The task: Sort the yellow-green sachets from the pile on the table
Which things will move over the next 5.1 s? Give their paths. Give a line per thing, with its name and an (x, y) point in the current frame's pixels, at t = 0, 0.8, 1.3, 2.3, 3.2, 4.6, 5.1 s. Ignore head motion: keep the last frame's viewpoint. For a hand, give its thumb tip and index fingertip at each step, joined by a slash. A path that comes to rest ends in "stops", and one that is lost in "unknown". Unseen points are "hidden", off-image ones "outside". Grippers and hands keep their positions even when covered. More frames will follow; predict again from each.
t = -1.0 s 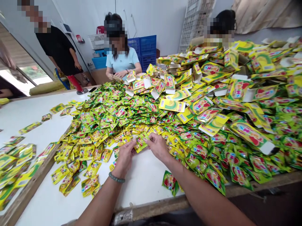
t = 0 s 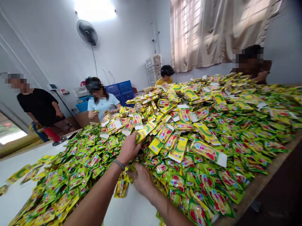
yellow-green carton: (141, 134) (117, 196) (114, 203) hidden hidden hidden hidden
bunch of yellow-green sachets: (131, 169) (126, 186) hidden hidden hidden hidden hidden
green sachet: outside outside outside outside (128, 205) (113, 196) (116, 193)
left hand: (138, 143)/(139, 135) (123, 204)/(122, 199) (119, 204)/(119, 199) (45, 211)/(45, 214) (125, 199)/(123, 191) unknown
right hand: (133, 172)/(131, 170) (125, 187)/(124, 182) (118, 187)/(120, 190) (124, 187)/(126, 188) (147, 216)/(147, 213) (124, 181)/(125, 177) (120, 186)/(122, 181)

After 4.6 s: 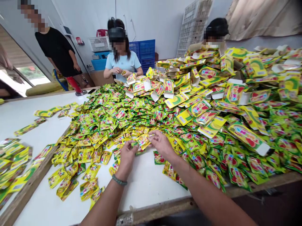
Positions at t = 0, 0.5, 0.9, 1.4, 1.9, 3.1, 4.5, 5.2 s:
yellow-green carton: (176, 100) (176, 100) (176, 100) (176, 100) (174, 109) (141, 148) stops
green sachet: (137, 145) (140, 143) (143, 144) hidden hidden hidden hidden hidden
right hand: (149, 137)/(149, 134) (145, 140)/(145, 137) (145, 139)/(146, 141) (157, 134)/(157, 133) (156, 136)/(153, 131) (157, 138)/(155, 140) (152, 138)/(154, 140) (152, 137)/(151, 137)

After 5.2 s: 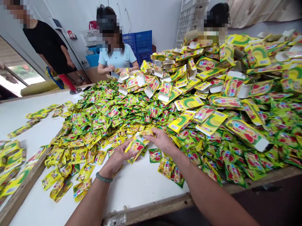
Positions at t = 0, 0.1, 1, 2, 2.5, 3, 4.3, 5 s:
yellow-green carton: (136, 148) (136, 150) (126, 143) (132, 149) (132, 152) outside hidden hidden
green sachet: (155, 155) (155, 155) (155, 155) (155, 155) (155, 155) (152, 159) (142, 140) (147, 135)
left hand: (138, 151)/(140, 141) (139, 151)/(140, 141) (126, 147)/(125, 135) (138, 149)/(138, 138) (138, 153)/(140, 150) (43, 140)/(51, 140) (139, 145)/(137, 142) (161, 122)/(153, 118)
right hand: (146, 136)/(145, 135) (143, 144)/(143, 144) (144, 141)/(151, 138) (140, 141)/(138, 144) (139, 143)/(138, 137) (153, 159)/(154, 156) (143, 139)/(145, 135) (145, 135)/(147, 134)

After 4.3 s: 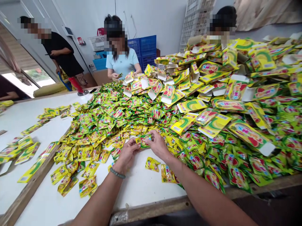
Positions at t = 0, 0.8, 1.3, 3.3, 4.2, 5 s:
yellow-green carton: (168, 94) (168, 94) (156, 112) outside hidden hidden
green sachet: (144, 141) (152, 135) hidden hidden hidden hidden
bunch of yellow sachets: (118, 167) (118, 167) (118, 167) (118, 167) (122, 167) (136, 150)
left hand: (142, 145)/(140, 142) (163, 123)/(155, 119) (167, 120)/(164, 115) (51, 138)/(46, 144) (127, 152)/(118, 153) (139, 148)/(134, 150)

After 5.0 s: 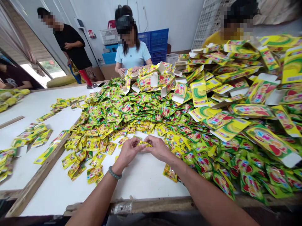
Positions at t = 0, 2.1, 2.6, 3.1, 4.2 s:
yellow-green carton: (229, 129) (229, 129) (229, 129) hidden (145, 140)
yellow-green carton: (218, 119) (218, 119) (218, 119) hidden (151, 145)
bunch of yellow sachets: (142, 145) (148, 140) (168, 122) hidden hidden
left hand: (146, 144)/(141, 146) (146, 143)/(142, 141) (150, 144)/(147, 141) (146, 144)/(144, 144) (136, 141)/(137, 141)
right hand: (142, 148)/(145, 145) (145, 138)/(147, 137) (168, 121)/(170, 121) unknown

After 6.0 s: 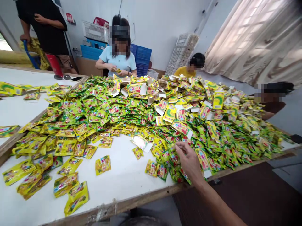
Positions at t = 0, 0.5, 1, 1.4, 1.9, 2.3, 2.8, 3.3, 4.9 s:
yellow-green carton: (142, 143) (144, 145) (135, 144) (134, 155) (134, 158) (132, 158) (132, 159) (130, 160) hidden
yellow sachet: (151, 168) (151, 169) (149, 148) (144, 145) hidden hidden hidden hidden hidden
green sachet: (162, 172) (162, 172) (162, 172) (162, 172) (157, 169) (150, 146) (143, 149) hidden hidden
right hand: (173, 145)/(173, 143) (154, 169)/(154, 162) (146, 148)/(149, 147) (141, 147)/(144, 148) (158, 172)/(160, 167) (150, 147)/(154, 151) (141, 147)/(147, 150) (139, 148)/(138, 140) (194, 159)/(208, 153)

